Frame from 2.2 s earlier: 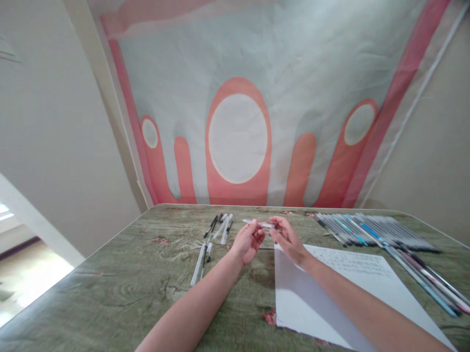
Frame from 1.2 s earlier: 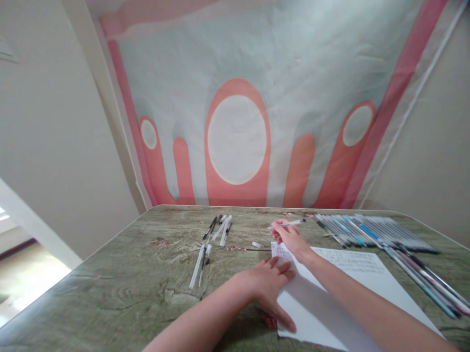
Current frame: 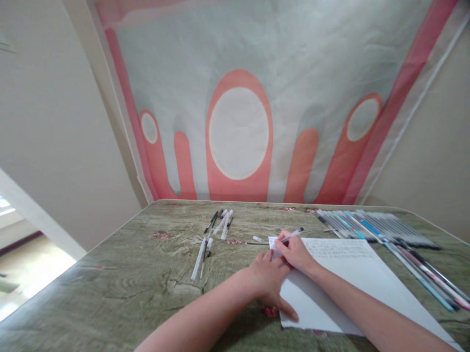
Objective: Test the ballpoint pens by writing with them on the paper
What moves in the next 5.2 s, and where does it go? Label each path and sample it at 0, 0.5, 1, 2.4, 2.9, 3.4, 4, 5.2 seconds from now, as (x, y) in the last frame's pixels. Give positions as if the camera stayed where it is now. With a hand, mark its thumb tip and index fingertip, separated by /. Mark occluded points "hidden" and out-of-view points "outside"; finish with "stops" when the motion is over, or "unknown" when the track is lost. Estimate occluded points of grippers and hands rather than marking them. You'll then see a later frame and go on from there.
white ballpoint pen with dark end: (289, 238) (289, 238) (290, 237) (287, 232) (287, 232) (285, 236) (284, 236) (415, 269)
translucent pen cap: (257, 239) (257, 239) (257, 239) (258, 234) (263, 235) (270, 235) (269, 236) hidden
right hand: (277, 241)/(280, 245) (278, 241)/(280, 245) (278, 240)/(281, 244) (285, 229)/(283, 232) (284, 229)/(282, 235) (279, 235)/(275, 235) (285, 229)/(276, 234) (418, 278)/(426, 287)

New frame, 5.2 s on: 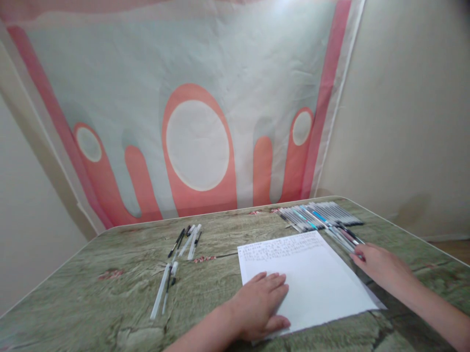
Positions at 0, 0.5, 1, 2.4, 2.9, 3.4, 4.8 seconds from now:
white sheet of paper with writing: (301, 279) (303, 286) (293, 287) stops
white ballpoint pen barrel: (160, 290) (160, 290) (160, 290) (186, 280) (212, 250) (215, 246) (212, 252)
translucent pen cap: (174, 269) (174, 269) (174, 269) (192, 276) (218, 247) (223, 243) (220, 246)
left hand: (290, 330)/(292, 289) (291, 340)/(292, 297) (234, 265)/(239, 254) (184, 305)/(196, 284) (224, 263)/(223, 250) (221, 252)/(224, 245) (211, 262)/(211, 253)
right hand: (354, 256)/(359, 262) (354, 255)/(359, 258) (313, 266)/(313, 263) (230, 275)/(231, 280) (231, 275)/(234, 280) (234, 260)/(234, 267) (225, 255)/(222, 257)

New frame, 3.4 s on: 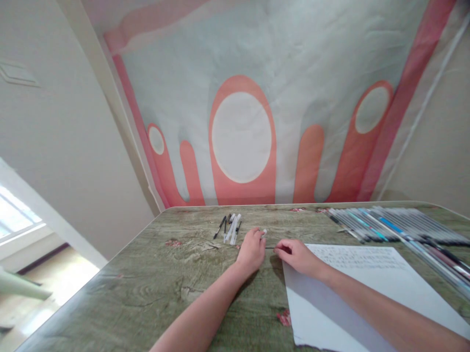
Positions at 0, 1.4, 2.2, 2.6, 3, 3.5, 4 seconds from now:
white ballpoint pen barrel: (256, 234) (252, 239) (259, 228) (257, 224) (220, 224) (222, 223) (227, 224)
thin black ink refill: hidden hidden (261, 220) (262, 222) (251, 232) (252, 236) (253, 231)
left hand: (263, 241)/(265, 235) (252, 248)/(252, 240) (262, 234)/(261, 229) (260, 231)/(259, 229) (220, 222)/(222, 221) (222, 221)/(224, 221) (228, 221)/(229, 221)
right hand: (277, 251)/(277, 257) (266, 244)/(264, 246) (261, 239)/(261, 241) (262, 238)/(265, 235) (263, 241)/(260, 247) (263, 243)/(259, 248) (266, 236)/(265, 235)

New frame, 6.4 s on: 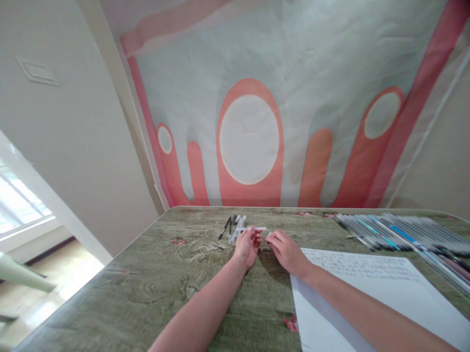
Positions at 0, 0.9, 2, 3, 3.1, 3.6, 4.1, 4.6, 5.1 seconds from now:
white ballpoint pen barrel: (252, 229) (257, 231) (260, 229) (261, 228) (260, 228) (261, 228) (262, 227) (262, 225) (276, 235)
left hand: (253, 228)/(254, 228) (257, 229)/(259, 230) (260, 228)/(261, 229) (261, 227)/(261, 228) (261, 227)/(261, 227) (261, 228)/(262, 227) (263, 227)/(263, 226) (263, 226)/(263, 225) (277, 233)/(280, 235)
right hand: (270, 244)/(263, 243) (277, 235)/(273, 233) (278, 234)/(277, 241) (279, 234)/(278, 244) (279, 234)/(277, 238) (279, 233)/(279, 237) (280, 233)/(280, 243) (280, 229)/(277, 242) (282, 227)/(276, 217)

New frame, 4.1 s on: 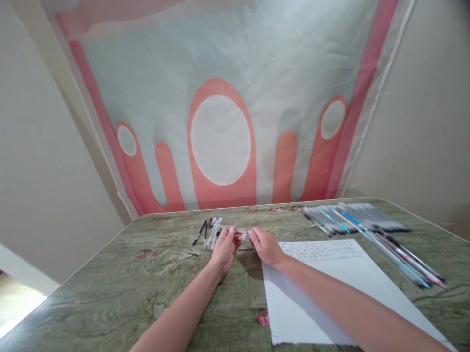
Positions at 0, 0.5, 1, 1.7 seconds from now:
white ballpoint pen barrel: (234, 230) (234, 227) (247, 236) (273, 218)
left hand: (235, 229)/(235, 229) (234, 229)/(235, 227) (247, 234)/(251, 236) (285, 326)/(290, 282)
right hand: (251, 233)/(252, 243) (250, 229)/(249, 243) (252, 227)/(247, 218) (260, 216)/(254, 216)

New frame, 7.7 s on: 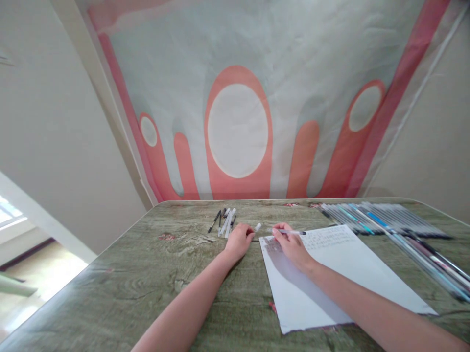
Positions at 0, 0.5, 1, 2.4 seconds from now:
white ballpoint pen barrel: (286, 232) (286, 232) (284, 241) (277, 242)
left hand: (253, 235)/(253, 234) (255, 231)/(254, 233) (255, 227)/(252, 226) (255, 227)/(254, 225)
right hand: (275, 230)/(273, 231) (274, 230)/(273, 231) (274, 235)/(270, 233) (273, 240)/(265, 235)

